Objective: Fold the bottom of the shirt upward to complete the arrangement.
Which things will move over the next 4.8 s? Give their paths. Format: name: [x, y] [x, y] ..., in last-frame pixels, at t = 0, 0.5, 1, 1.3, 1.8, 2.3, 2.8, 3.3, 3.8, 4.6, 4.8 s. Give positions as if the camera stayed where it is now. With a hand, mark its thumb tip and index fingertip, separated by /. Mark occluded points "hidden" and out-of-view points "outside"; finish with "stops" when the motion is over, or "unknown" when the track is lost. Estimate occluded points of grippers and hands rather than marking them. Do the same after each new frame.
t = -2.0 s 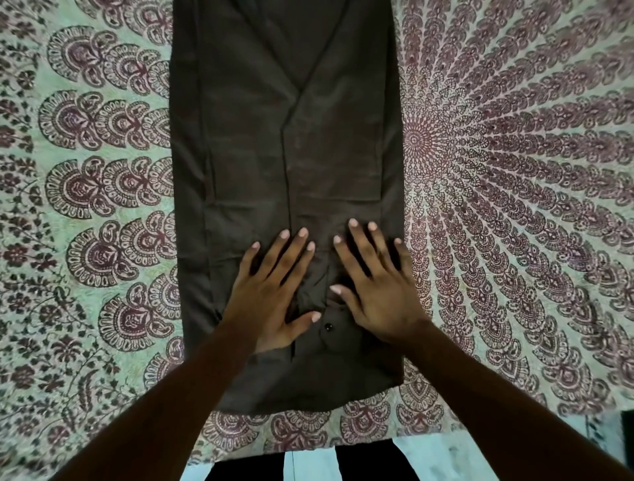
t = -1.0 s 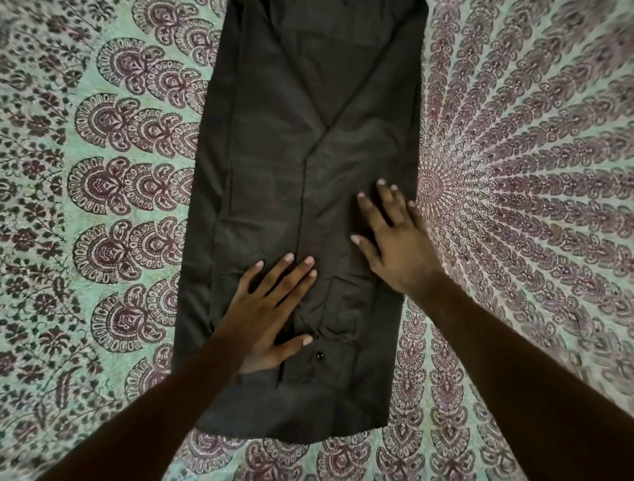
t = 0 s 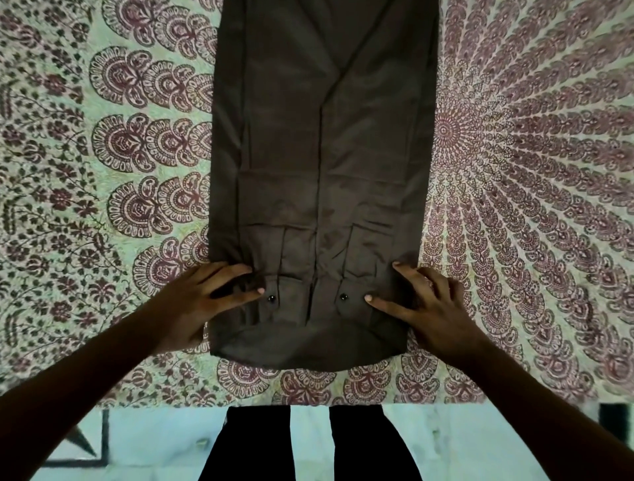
dark brown button-up shirt: [321, 159] [320, 165] [321, 145] [321, 140] [328, 82] [327, 82] [328, 73] stops
left hand: [193, 337]/[255, 290] [230, 293]/[259, 286] [241, 245]/[264, 231] [236, 247]/[252, 232] [234, 164]/[245, 143] [233, 124]/[229, 131] [241, 122]/[222, 98] [282, 144]/[273, 104] [290, 155]/[281, 107] [291, 152]/[283, 108] [272, 191]/[259, 154]
right hand: [415, 327]/[375, 292] [390, 304]/[369, 293] [375, 292]/[350, 250] [368, 288]/[356, 277] [399, 190]/[403, 174] [399, 130]/[411, 125] [401, 131]/[412, 114] [335, 127]/[334, 106] [352, 151]/[369, 111] [363, 156]/[390, 114] [358, 201]/[371, 162]

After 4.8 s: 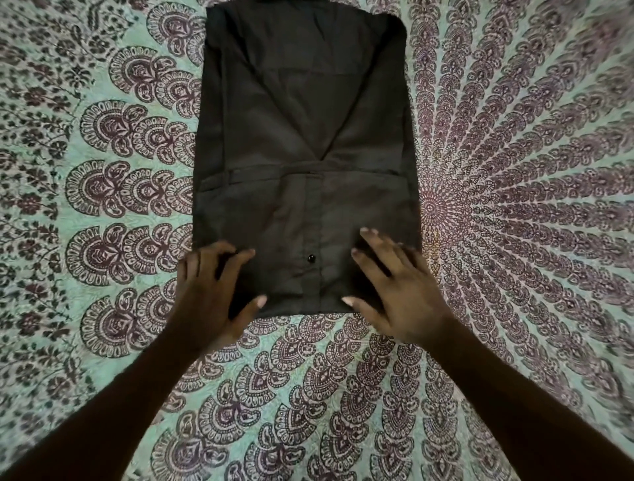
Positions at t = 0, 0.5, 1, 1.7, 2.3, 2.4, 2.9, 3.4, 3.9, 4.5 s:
dark brown button-up shirt: [307, 161] [306, 154] [306, 98] [303, 70] [302, 78] [302, 78] [302, 78] [299, 68] [311, 48] [94, 42]
left hand: [259, 293]/[243, 253] [209, 271]/[218, 260] [194, 22]/[189, 31] [262, 18]/outside [260, 89]/[230, 41] [255, 92]/[220, 45] [252, 89]/[212, 45] [233, 112]/[204, 122] [283, 140]/[273, 119] [79, 155]/[117, 153]
right hand: [352, 294]/[361, 248] [414, 274]/[394, 244] [410, 44]/[415, 34] [362, 7]/outside [324, 48]/[356, 9] [290, 56]/[301, 11] [323, 46]/[349, 14] [261, 41]/[283, 69] [253, 49]/[265, 36] [4, 22]/outside

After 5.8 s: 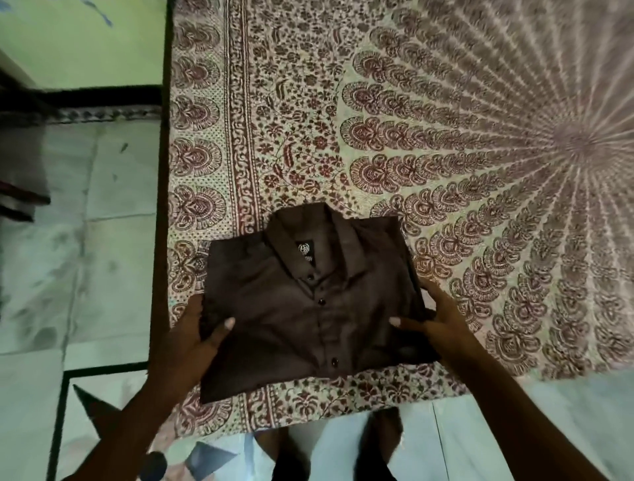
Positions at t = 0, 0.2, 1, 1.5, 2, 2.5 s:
left hand: [239, 313]/[217, 295] [236, 334]/[213, 305] [221, 260]/[221, 253] [228, 263]/[209, 248] [274, 305]/[258, 262] [273, 333]/[252, 293]
right hand: [392, 327]/[402, 287] [384, 333]/[404, 311] [386, 238]/[396, 236] [389, 234]/[398, 229] [372, 273]/[402, 238] [365, 308]/[386, 266]

